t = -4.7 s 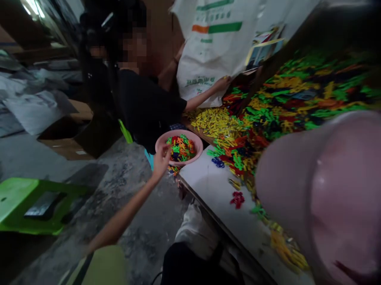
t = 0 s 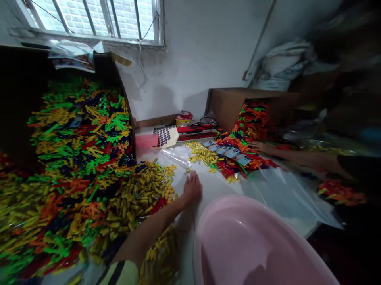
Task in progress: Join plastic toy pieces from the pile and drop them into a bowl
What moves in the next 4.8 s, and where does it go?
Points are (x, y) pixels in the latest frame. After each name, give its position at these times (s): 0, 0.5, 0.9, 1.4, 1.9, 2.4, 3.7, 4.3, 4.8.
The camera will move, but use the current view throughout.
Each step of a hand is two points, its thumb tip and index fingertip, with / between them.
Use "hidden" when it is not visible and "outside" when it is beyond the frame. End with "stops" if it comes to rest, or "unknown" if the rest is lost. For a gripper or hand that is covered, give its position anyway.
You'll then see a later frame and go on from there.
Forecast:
yellow plastic toy piece: hidden hidden hidden hidden hidden outside outside (207, 252) (207, 252)
left hand: (201, 186)/(197, 176) (176, 194)/(180, 186) (173, 190)/(172, 188) (110, 238)/(112, 232) outside/(74, 280) outside outside (131, 283)/(137, 268) (120, 268)/(125, 265)

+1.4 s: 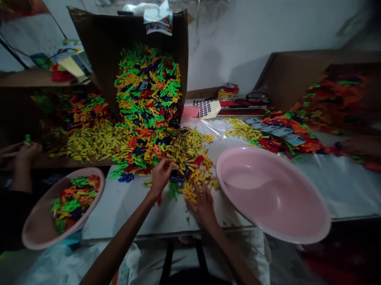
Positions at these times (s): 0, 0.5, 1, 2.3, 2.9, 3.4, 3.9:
yellow plastic toy piece: hidden hidden (184, 189) (186, 209) (250, 180) stops
small yellow plastic peg: hidden (156, 182) (167, 191) hidden hidden hidden hidden
left hand: (174, 164)/(173, 162) (155, 182)/(155, 179) (170, 190)/(171, 186) (177, 199)/(173, 205) (183, 193)/(186, 188) (180, 181)/(181, 182) (181, 199)/(180, 197)
right hand: (189, 197)/(195, 184) (199, 174)/(197, 172) (178, 193)/(181, 193) (184, 212)/(183, 207) (197, 194)/(192, 186) (199, 182)/(199, 183) (187, 200)/(190, 200)

